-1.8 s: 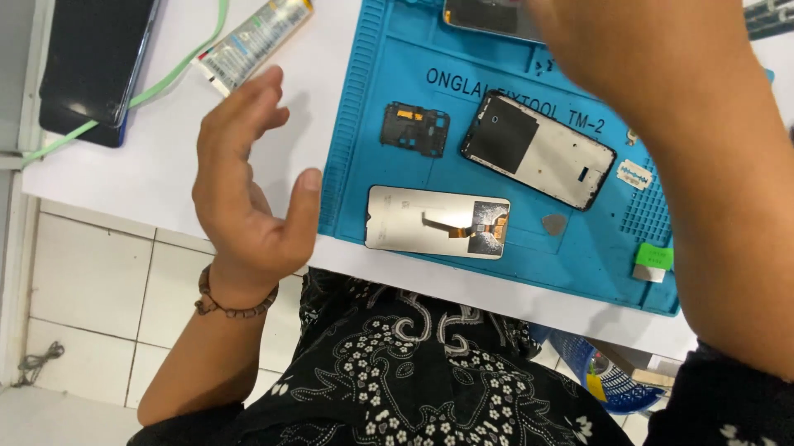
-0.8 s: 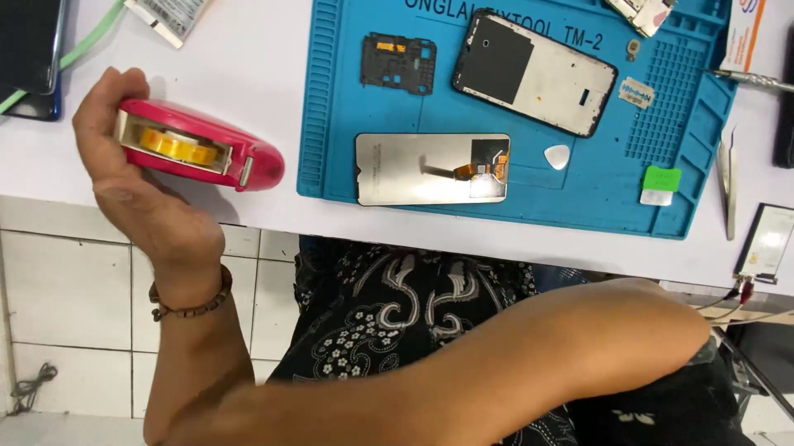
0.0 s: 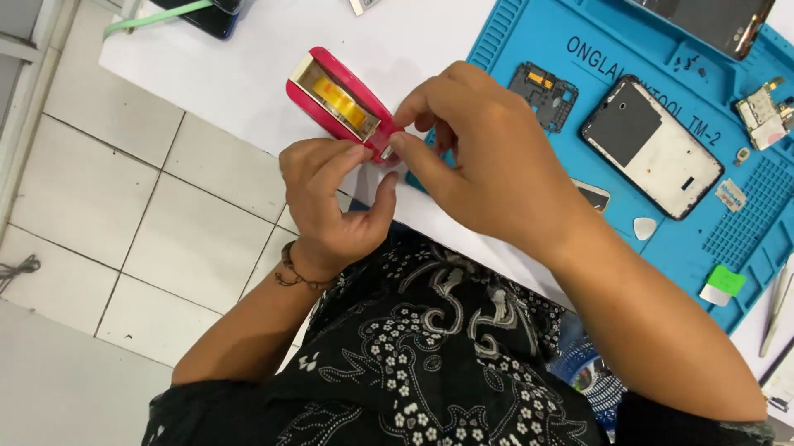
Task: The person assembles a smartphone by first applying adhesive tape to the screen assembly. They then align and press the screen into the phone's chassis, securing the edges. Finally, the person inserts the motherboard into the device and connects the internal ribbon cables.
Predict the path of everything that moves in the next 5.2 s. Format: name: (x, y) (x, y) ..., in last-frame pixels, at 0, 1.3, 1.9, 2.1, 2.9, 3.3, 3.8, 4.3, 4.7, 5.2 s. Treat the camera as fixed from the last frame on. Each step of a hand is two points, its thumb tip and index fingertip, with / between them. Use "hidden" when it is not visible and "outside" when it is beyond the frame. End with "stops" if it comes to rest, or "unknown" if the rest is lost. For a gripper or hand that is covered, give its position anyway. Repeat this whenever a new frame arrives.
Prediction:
pink tape dispenser: (344, 105) (349, 100) (348, 101) (359, 105) (363, 116) stops
phone screen assembly with ribbon cable: (591, 196) (591, 196) (591, 196) (591, 196) (600, 217) (601, 218) (677, 270) (630, 274) (620, 283) (636, 285)
small piece of clear tape: hidden hidden hidden hidden (670, 254) (683, 229) (695, 250) (648, 264) (620, 256) (613, 256)
left hand: (391, 171)/(359, 153) (379, 153)/(398, 147) (386, 148)/(405, 147) (386, 173)/(395, 156) (540, 247)/(615, 157) (563, 235)/(578, 191) (642, 266)/(651, 230) (609, 264)/(628, 202) (601, 263)/(619, 223) (625, 263)/(625, 242)
right hand: (397, 143)/(398, 132) (411, 154)/(415, 171) (414, 159)/(423, 172) (428, 190)/(436, 195) (681, 269)/(681, 259) (674, 256)/(727, 219) (693, 257)/(769, 199) (670, 267)/(662, 268) (640, 265)/(637, 273) (634, 265)/(636, 273)

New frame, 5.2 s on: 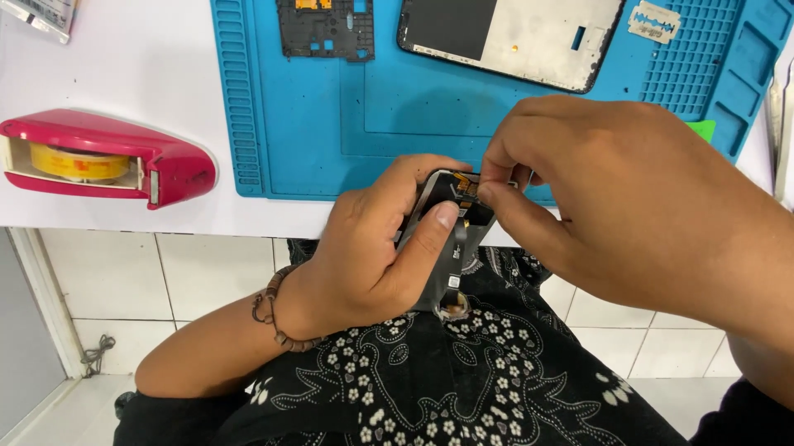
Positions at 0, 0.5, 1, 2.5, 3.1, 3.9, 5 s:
phone screen assembly with ribbon cable: (449, 244) (455, 245) (456, 248) (454, 231) (456, 232) (455, 230) (467, 226)
left hand: (449, 210)/(463, 174) (456, 207)/(464, 179) (460, 199)/(460, 197) (456, 180)/(443, 188) (471, 181)/(428, 198) (490, 193)/(436, 193) (499, 188)/(458, 192)
right hand: (495, 194)/(509, 199) (502, 197)/(512, 202) (496, 197)/(508, 203) (502, 204)/(495, 170) (500, 206)/(493, 170) (497, 212)/(489, 173) (512, 208)/(501, 170)

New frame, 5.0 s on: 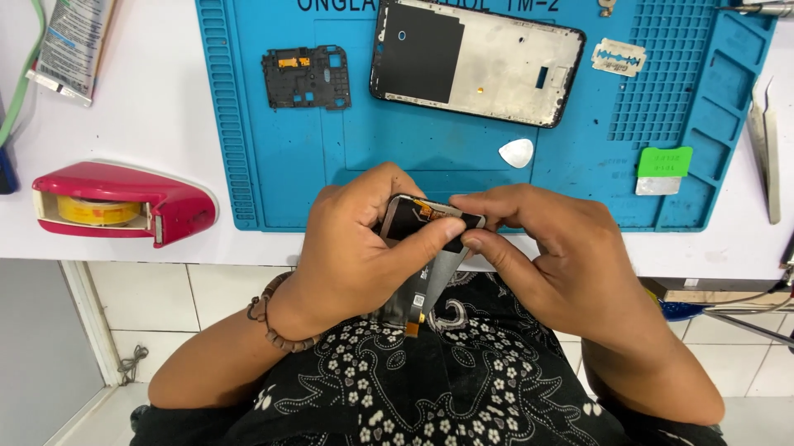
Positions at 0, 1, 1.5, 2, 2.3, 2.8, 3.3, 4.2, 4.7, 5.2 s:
phone screen assembly with ribbon cable: (428, 258) (484, 262) (769, 103) outside outside (777, 89) outside outside (614, 123) (515, 98)
black and silver phone chassis: (476, 63) (476, 63) (476, 63) (466, 69) (452, 47) (457, 42) (453, 47) (391, 82) (417, 97) (432, 95)
left hand: (455, 224)/(420, 226) (430, 214)/(478, 212) (386, 120)/outside (399, 119)/outside (416, 109)/outside (433, 115)/outside (446, 152)/outside (317, 194)/outside (388, 220)/outside (424, 215)/outside
right hand: (471, 240)/(460, 204) (647, 244)/(490, 245) outside/(707, 85) outside/(732, 80) outside/(752, 59) outside/(710, 64) outside/(723, 57) (664, 249)/outside (576, 243)/(660, 127) (496, 212)/(560, 93)

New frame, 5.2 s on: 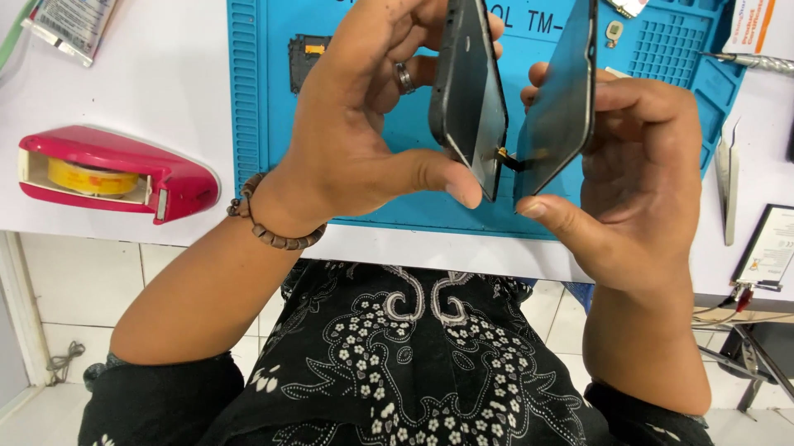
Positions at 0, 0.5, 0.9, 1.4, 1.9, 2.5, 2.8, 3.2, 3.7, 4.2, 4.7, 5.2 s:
phone screen assembly with ribbon cable: (557, 105) (534, 97) (520, 97) (513, 99) (501, 102) (493, 101) (493, 96) (493, 92) (490, 90) (489, 77) (537, 124) (495, 141)
black and silver phone chassis: (471, 97) (475, 94) (475, 96) (479, 98) (476, 98) (474, 96) (477, 92) (481, 89) (482, 90) (473, 77) (526, 115) (488, 131)
left hand: (465, 207)/outside (478, 200)/(478, 5) (480, 198)/(477, 0) (482, 199)/(485, 7) (481, 201)/(480, 12) (481, 204)/(478, 8) (483, 207)/outside (485, 207)/outside (491, 212)/outside (484, 214)/outside (442, 141)/(443, 43) (405, 136)/(404, 97)
right hand: (526, 211)/(600, 105) (512, 203)/(575, 90) (506, 195)/(564, 85) (501, 193)/(556, 87) (498, 196)/(553, 91) (497, 195)/(544, 98) (496, 196)/(534, 108) (495, 199)/(531, 117) (490, 199)/(519, 112) (477, 176)/(517, 105) (618, 186)/(733, 63) (602, 171)/(622, 153)

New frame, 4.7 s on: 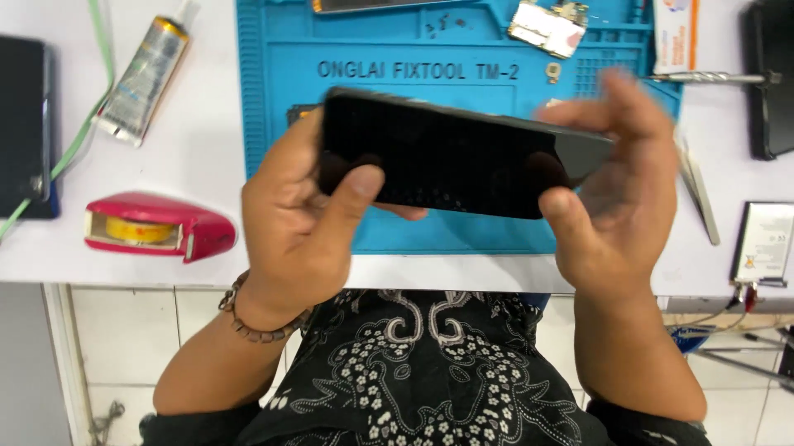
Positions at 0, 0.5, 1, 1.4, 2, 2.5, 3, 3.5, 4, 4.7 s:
phone screen assembly with ribbon cable: (457, 155) (438, 170) (439, 172) (437, 184) (451, 198) (459, 213) (443, 216) (435, 220) (445, 221) (442, 224)
black and silver phone chassis: (457, 149) (439, 163) (441, 164) (438, 173) (452, 189) (458, 203) (444, 207) (435, 211) (445, 212) (443, 215)
left hand: (376, 174)/(377, 107) (359, 174)/(361, 145) (351, 158)/(361, 127) (348, 163)/(359, 121) (352, 176)/(345, 157) (393, 192)/(391, 192) (387, 192)/(400, 182) (383, 191)/(399, 183) (393, 195)/(409, 186) (403, 206)/(413, 195)
right hand: (537, 196)/(604, 95) (537, 186)/(552, 170) (558, 203)/(542, 177) (554, 213)/(537, 186) (568, 204)/(548, 181) (571, 200)/(547, 194) (537, 207)/(531, 195) (498, 212)/(507, 214) (510, 210)/(510, 209) (484, 210)/(504, 214)

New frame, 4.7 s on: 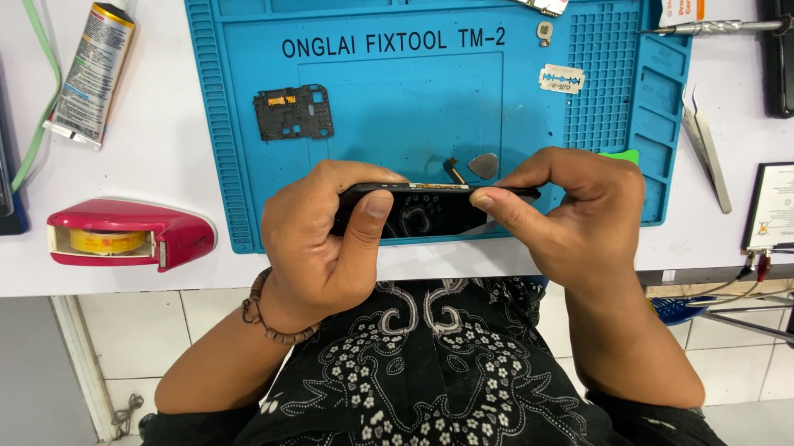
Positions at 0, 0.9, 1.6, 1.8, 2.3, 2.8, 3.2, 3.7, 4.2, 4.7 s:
phone screen assembly with ribbon cable: (428, 212) (432, 210) (443, 176) (436, 153) (444, 150) (416, 95) (424, 99) (421, 105) (427, 128) (428, 116)
black and silver phone chassis: (428, 202) (432, 200) (443, 173) (436, 153) (444, 150) (416, 95) (424, 99) (421, 105) (427, 128) (428, 116)
left hand: (379, 197)/(393, 182) (392, 194)/(400, 180) (365, 167)/(367, 147) (357, 155)/(359, 127) (375, 186)/(366, 115) (420, 193)/(383, 145) (392, 175)/(395, 158) (360, 154)/(333, 105) (313, 162)/(332, 162) (361, 166)/(333, 124)
right hand: (474, 192)/(496, 194) (454, 191)/(502, 188) (558, 146)/(537, 148) (535, 162)/(520, 168) (536, 172)/(524, 154) (493, 200)/(490, 159) (470, 213)/(477, 164) (477, 214)/(479, 159) (478, 215)/(479, 187) (483, 204)/(500, 166)

